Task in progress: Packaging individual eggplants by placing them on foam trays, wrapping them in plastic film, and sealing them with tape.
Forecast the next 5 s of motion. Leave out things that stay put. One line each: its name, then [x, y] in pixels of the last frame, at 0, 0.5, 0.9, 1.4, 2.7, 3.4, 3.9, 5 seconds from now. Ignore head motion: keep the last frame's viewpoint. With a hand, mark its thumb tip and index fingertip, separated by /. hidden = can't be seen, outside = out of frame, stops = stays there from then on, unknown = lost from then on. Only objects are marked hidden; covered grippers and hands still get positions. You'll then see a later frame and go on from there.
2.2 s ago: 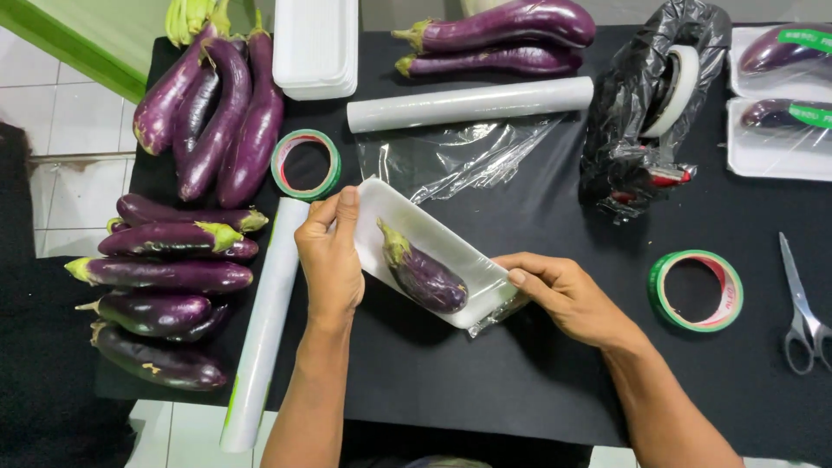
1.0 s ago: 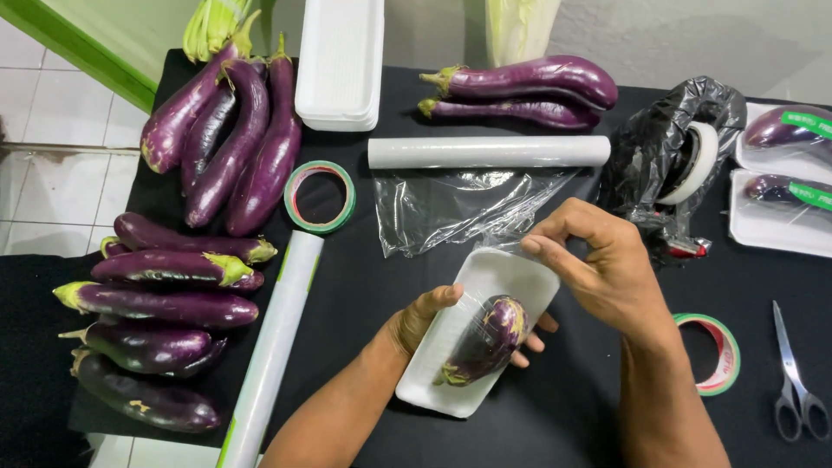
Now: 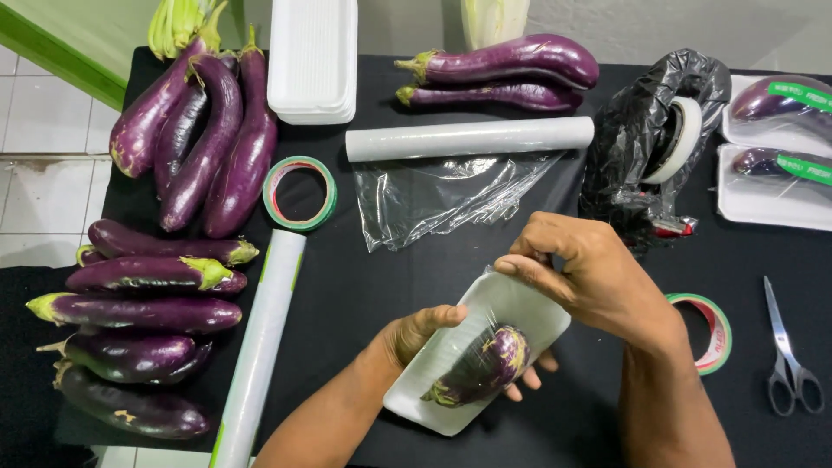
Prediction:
white foam tray with film-wrapped eggplant: [477, 354] [479, 352] [474, 354] [477, 359] [481, 353] [471, 357] [474, 362] [480, 384]
left hand: [463, 314]/[553, 340] [462, 316]/[553, 337] [467, 284]/[521, 322] [475, 292]/[538, 317] [458, 274]/[471, 270] [449, 264]/[472, 265] [447, 265]/[468, 275] [465, 268]/[442, 305]
right hand: [500, 263]/[528, 277] [494, 264]/[511, 279] [498, 243]/[498, 275] [486, 263]/[495, 282] [474, 256]/[496, 275] [529, 238]/[505, 226] [523, 270]/[502, 273] [683, 207]/[672, 209]

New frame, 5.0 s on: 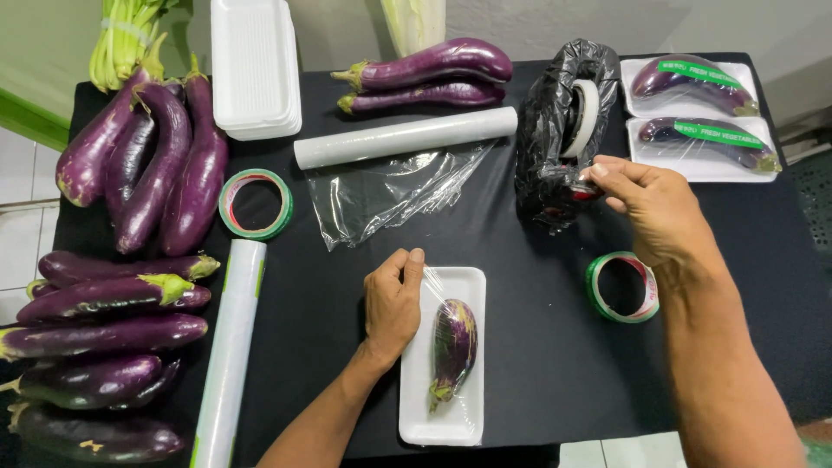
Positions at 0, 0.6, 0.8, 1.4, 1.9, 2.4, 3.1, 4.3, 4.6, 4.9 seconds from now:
white foam tray with film-wrapped eggplant: [443, 355] [445, 355] [445, 356] [467, 358] [477, 416] [482, 431] [486, 437] [469, 372] [435, 322] [460, 325]
left hand: [417, 250]/[401, 288] [415, 251]/[422, 282] [416, 251]/[423, 282] [441, 320]/[450, 323] [422, 408]/[460, 385] [433, 409]/[459, 393] [443, 408]/[472, 389] [421, 348]/[439, 335] [355, 251]/[378, 261] [392, 258]/[397, 266]
right hand: [593, 168]/[586, 172] [578, 192]/[582, 201] [579, 192]/[581, 201] [554, 298]/[543, 303] [524, 369]/[504, 383] [473, 417]/[457, 431] [473, 415]/[380, 358] [451, 335]/[427, 305] [617, 173]/[604, 163] [580, 164]/[573, 169]

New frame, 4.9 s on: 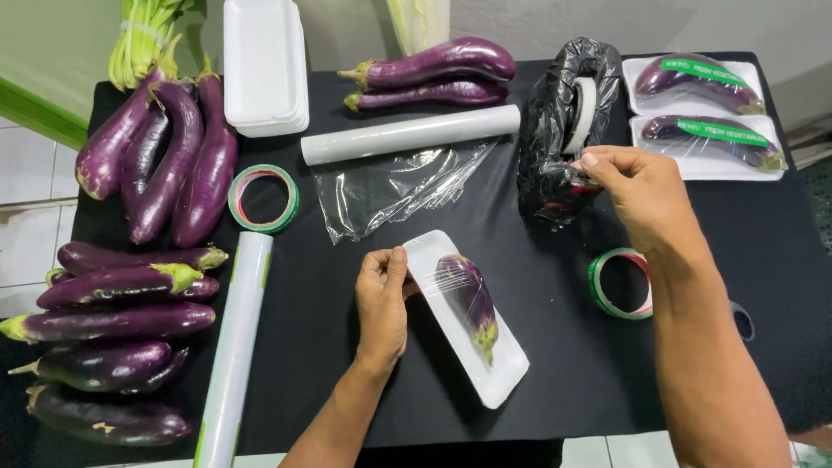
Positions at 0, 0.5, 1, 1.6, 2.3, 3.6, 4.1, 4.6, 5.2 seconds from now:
white foam tray with film-wrapped eggplant: [464, 317] [466, 317] [465, 314] [467, 314] [532, 380] [562, 429] [573, 431] stops
left hand: [398, 250]/[403, 259] [406, 253]/[409, 248] [414, 251]/[416, 245] [417, 250]/[420, 242] [486, 361]/[513, 342] [544, 432]/[556, 418] [549, 440]/[562, 425] [559, 444]/[552, 428] [566, 452]/[557, 427]
right hand: [584, 159]/[577, 164] [583, 200]/[583, 207] [584, 195]/[587, 205] [574, 185]/[566, 197] [615, 343]/[595, 352] [575, 415]/[570, 410] [568, 418]/[595, 423] [589, 423]/[632, 445] [561, 427]/[621, 432]

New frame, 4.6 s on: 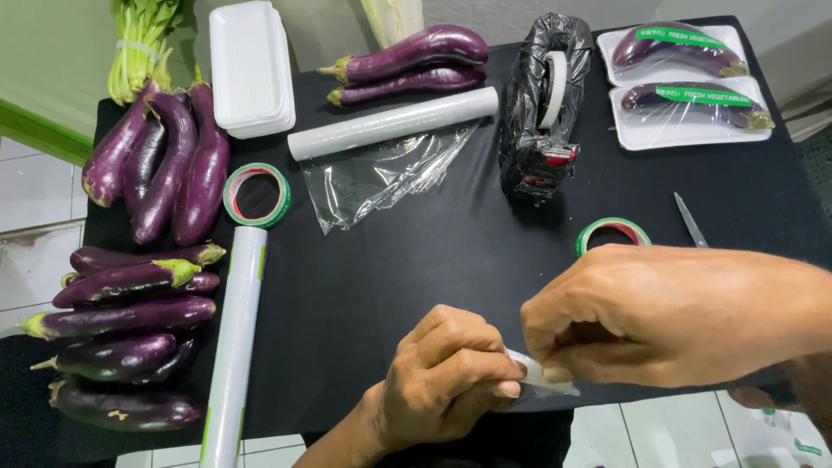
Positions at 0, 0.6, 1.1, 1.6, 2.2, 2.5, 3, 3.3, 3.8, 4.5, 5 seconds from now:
white foam tray with film-wrapped eggplant: [536, 374] [538, 379] [522, 372] [519, 349] [448, 295] [433, 285] [433, 242] [435, 249] [429, 250] stops
left hand: [515, 380]/[514, 370] [524, 388]/[520, 369] [531, 390]/[533, 380] [503, 350]/[510, 330] [415, 208]/[415, 225] [379, 203]/[387, 228] [340, 210]/[369, 227] [356, 246]/[362, 226] [430, 276]/[409, 211] [347, 220]/[338, 201] [373, 141]/[367, 105]
right hand: [553, 366]/[592, 381] [528, 373]/[583, 372] [533, 352]/[535, 357] [489, 325]/[486, 321] [470, 230]/[452, 274] [452, 237]/[462, 282] [503, 219]/[479, 239] [506, 202]/[488, 218] [494, 205]/[486, 198] [491, 209]/[486, 197] [495, 231]/[497, 216]

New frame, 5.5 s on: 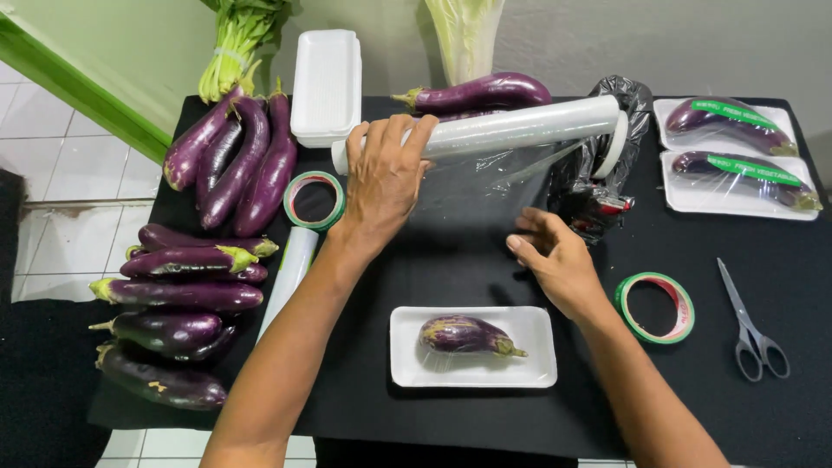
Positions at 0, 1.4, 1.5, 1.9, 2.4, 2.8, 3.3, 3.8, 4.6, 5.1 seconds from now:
white foam tray with film-wrapped eggplant: [473, 347] [473, 347] [473, 347] [473, 347] [473, 347] [473, 347] [473, 347] [473, 347] [472, 341] [476, 314]
roll of clear plastic film with loose sheet: [476, 134] [451, 161] [450, 162] [452, 163] [452, 165] [450, 168] [451, 162] [461, 144] [454, 147] [454, 147]
left hand: [426, 164]/[432, 123] [377, 237]/[367, 252] [381, 237]/[374, 250] [373, 229]/[373, 238] [358, 239]/[351, 222] [349, 257]/[345, 237] [353, 252]/[349, 237] [361, 233]/[357, 218] [429, 389]/[425, 295] [432, 359]/[425, 274]
right hand: [510, 240]/[524, 212] [534, 257]/[534, 282] [533, 258]/[535, 281] [535, 255]/[535, 278] [541, 255]/[547, 277] [542, 259]/[552, 287] [478, 170]/[465, 149] [487, 158]/[474, 133] [512, 384]/[510, 298] [614, 337]/[638, 314]

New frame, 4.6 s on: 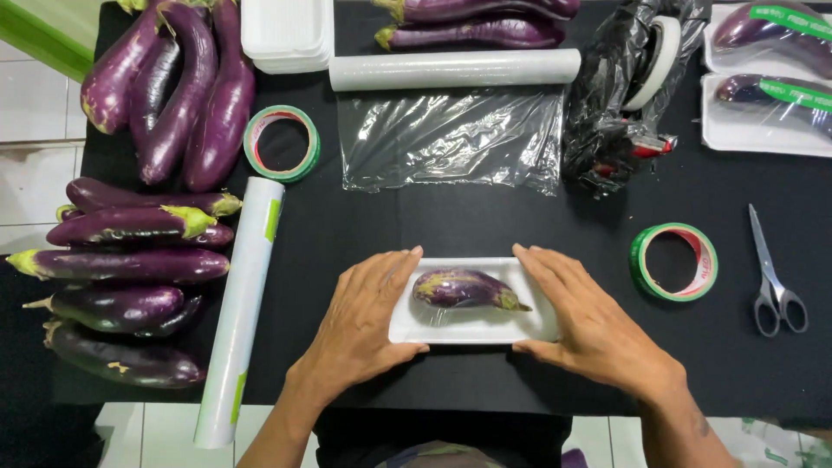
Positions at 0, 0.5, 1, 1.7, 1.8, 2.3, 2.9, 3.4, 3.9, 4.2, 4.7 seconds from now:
white foam tray with film-wrapped eggplant: [471, 300] [475, 270] [484, 264] [484, 264] [484, 264] [484, 264] [484, 264] [484, 264] [492, 250] [463, 250] [435, 236]
green printed tape roll: [673, 261] [680, 266] [566, 158] [467, 49] [470, 63] [504, 76] [518, 95] [614, 162] [675, 267] [658, 279] [658, 279]
left hand: [423, 350]/[417, 253] [426, 319]/[416, 228] [582, 261]/[549, 39] [504, 79]/[514, 18] [500, 78]/[515, 23] [495, 52]/[529, 63] [565, 173]/[549, 45] [513, 314]/[523, 179] [500, 287]/[511, 190] [438, 241]/[512, 235] [394, 222]/[495, 226]
right hand: [515, 347]/[516, 255] [626, 292]/[657, 268] [587, 225]/[572, 185] [536, 185]/[518, 150] [534, 198]/[517, 169] [548, 215]/[525, 185] [564, 212]/[541, 177] [644, 204]/[622, 184] [639, 288]/[644, 278] [590, 187]/[555, 170] [517, 200]/[508, 177]

